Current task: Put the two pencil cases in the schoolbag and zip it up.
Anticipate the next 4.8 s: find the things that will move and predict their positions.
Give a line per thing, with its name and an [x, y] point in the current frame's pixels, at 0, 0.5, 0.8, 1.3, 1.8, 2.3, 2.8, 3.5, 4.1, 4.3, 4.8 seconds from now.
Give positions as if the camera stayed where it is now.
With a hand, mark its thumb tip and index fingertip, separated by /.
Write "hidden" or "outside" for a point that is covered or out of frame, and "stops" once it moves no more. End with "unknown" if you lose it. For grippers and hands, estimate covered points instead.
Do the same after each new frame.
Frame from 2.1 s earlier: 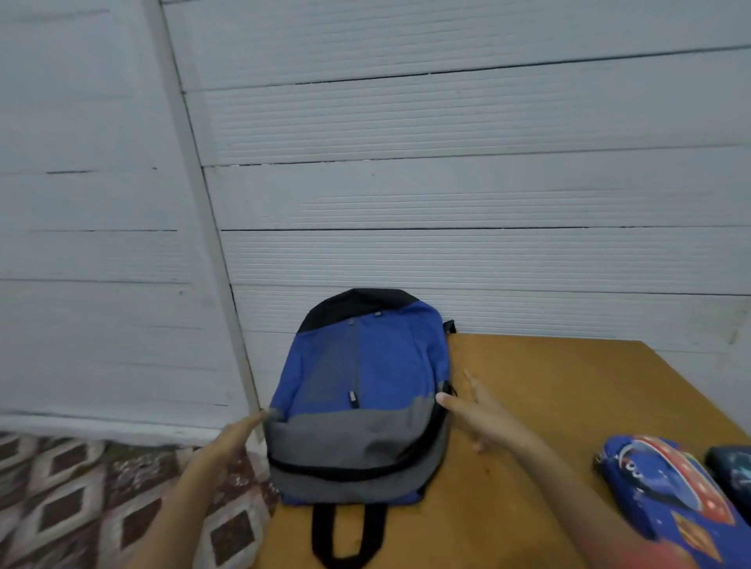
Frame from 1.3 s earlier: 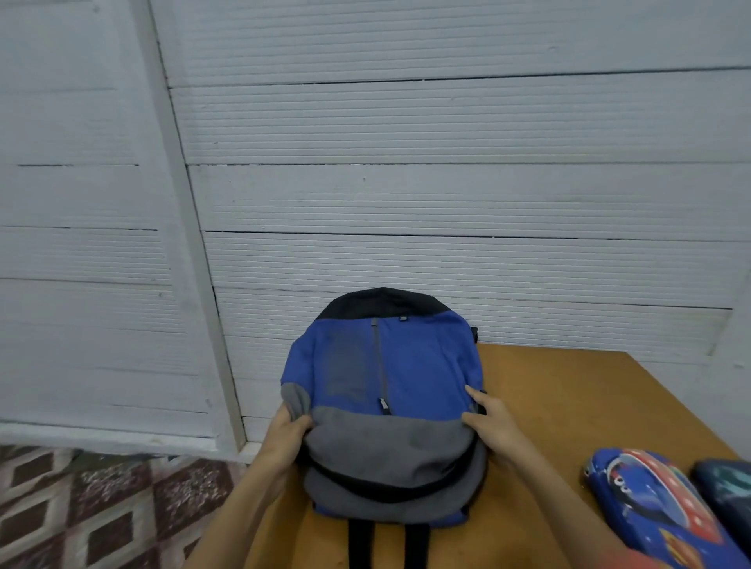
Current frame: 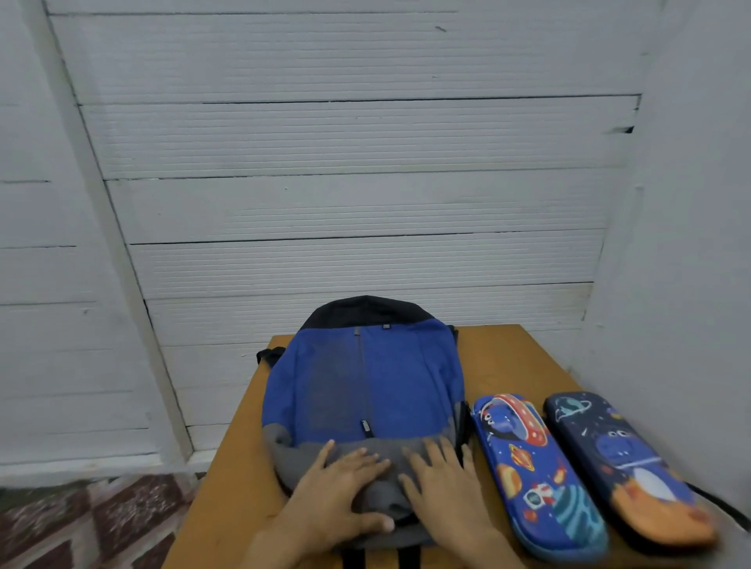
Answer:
blue and grey backpack: [364, 420] [371, 418] [377, 423] [378, 420] [374, 413] [375, 414] [376, 418] [374, 420] [381, 421] stops
bright blue space pencil case: [534, 472] [528, 467] [531, 474] [546, 476] [420, 433] [401, 386] [401, 398] [420, 403] stops
navy and orange dinosaur pencil case: [625, 467] [625, 467] [625, 467] [625, 467] [625, 467] [625, 467] [625, 467] [603, 456] [618, 460] [619, 461] [582, 452]
left hand: [399, 523]/[392, 460] [376, 426]/[365, 446] [373, 334]/[365, 346] [375, 305]/[370, 320] [378, 307]/[366, 322] [386, 314]/[374, 328] [378, 321]/[368, 337] [377, 335]/[371, 346] [384, 336]/[378, 345] stops
right hand: [406, 494]/[412, 500] [500, 520]/[523, 456] [516, 522]/[546, 470] [550, 510]/[552, 446] [416, 488]/[433, 434] [383, 404]/[411, 378] [389, 414]/[409, 385] [580, 515]/[602, 452] [605, 521]/[622, 466] [611, 521]/[619, 470] [581, 508]/[585, 458]

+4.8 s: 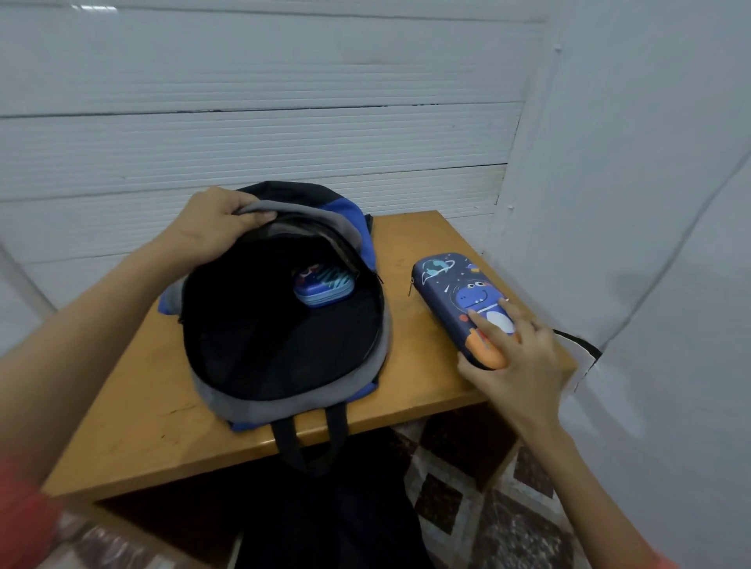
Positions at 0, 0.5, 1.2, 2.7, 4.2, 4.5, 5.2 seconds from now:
blue and grey backpack: [282, 303] [281, 301] [277, 298] [266, 297] [276, 304] stops
navy and orange dinosaur pencil case: [469, 309] [394, 316] [278, 306] hidden hidden hidden hidden
left hand: [272, 210]/[268, 222] [269, 208]/[263, 223] [260, 201]/[252, 218] [294, 306]/[265, 327] [358, 275]/[372, 269] [364, 278]/[373, 279] [366, 281]/[374, 283]
right hand: [465, 353]/[472, 313] [396, 363]/[398, 321] [262, 349]/[276, 303] [360, 308]/[357, 306] [386, 288]/[381, 283] [387, 289]/[386, 290] [390, 356]/[387, 354]

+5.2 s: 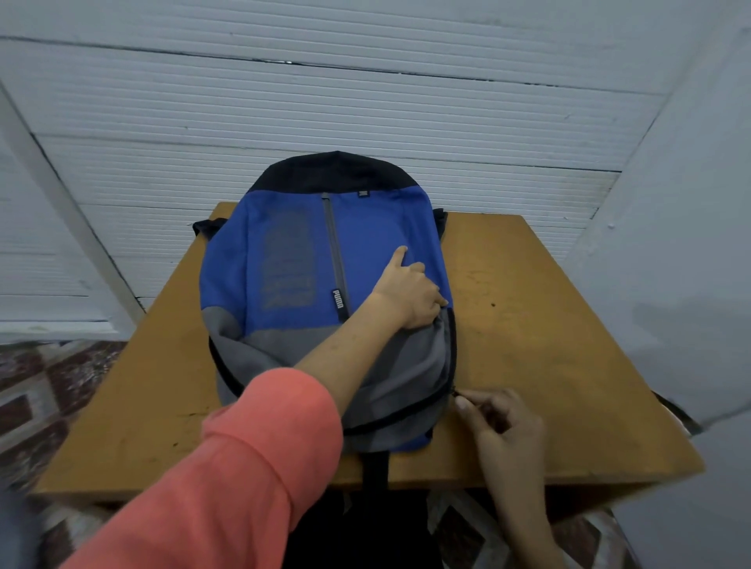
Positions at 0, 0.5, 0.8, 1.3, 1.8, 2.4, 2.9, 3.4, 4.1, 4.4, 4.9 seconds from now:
left hand: [438, 295]/[444, 296] [437, 317]/[461, 290] [462, 450]/[471, 453] [471, 398]/[441, 406] [457, 400]/[441, 408] [382, 451]/[366, 482] [359, 455]/[346, 481] [346, 464]/[335, 481] [193, 340]/[188, 316] [214, 325]/[215, 296] [220, 313]/[232, 290]
right hand: [458, 401]/[456, 400] [474, 381]/[462, 414] [469, 345]/[462, 366] [451, 360]/[453, 369] [452, 372]/[457, 374] [460, 372]/[465, 375] [457, 370]/[466, 375] [460, 372]/[466, 375] [358, 259]/[362, 248] [233, 251]/[258, 240] [226, 276]/[252, 275]

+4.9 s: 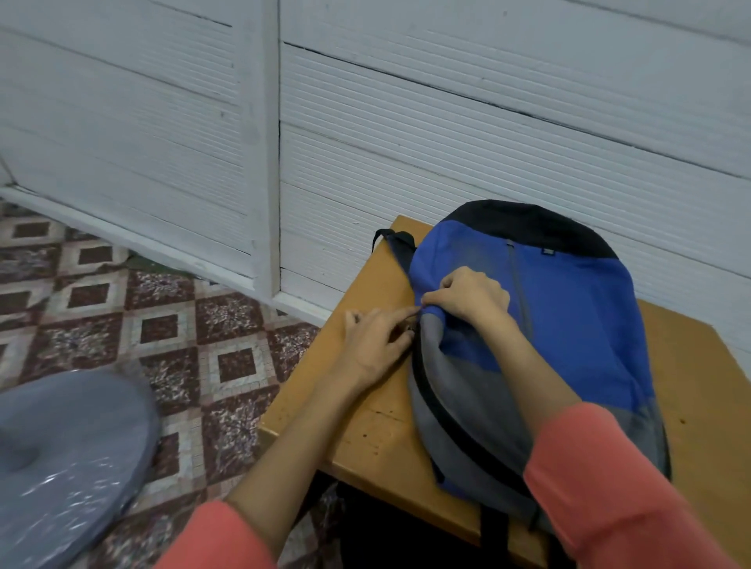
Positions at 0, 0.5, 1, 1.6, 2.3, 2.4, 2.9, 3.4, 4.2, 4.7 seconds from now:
blue and grey backpack: [534, 350] [533, 356] [536, 357] [537, 361] [557, 376] [558, 376] [571, 381] [576, 383] [549, 372] [560, 375]
left hand: [412, 325]/[423, 307] [411, 342]/[411, 342] [406, 378]/[404, 382] [430, 450]/[427, 453] [415, 448]/[428, 439] [410, 445]/[427, 438] [426, 411]/[424, 444] [429, 407]/[423, 434] [447, 334]/[400, 312] [482, 358]/[463, 341]
right hand: [422, 292]/[449, 301] [434, 297]/[465, 301] [439, 296]/[459, 301] [432, 290]/[450, 313] [425, 453]/[425, 448] [424, 449]/[424, 444] [431, 452]/[432, 482] [457, 479]/[463, 519] [669, 436]/[688, 426] [637, 425]/[675, 394]

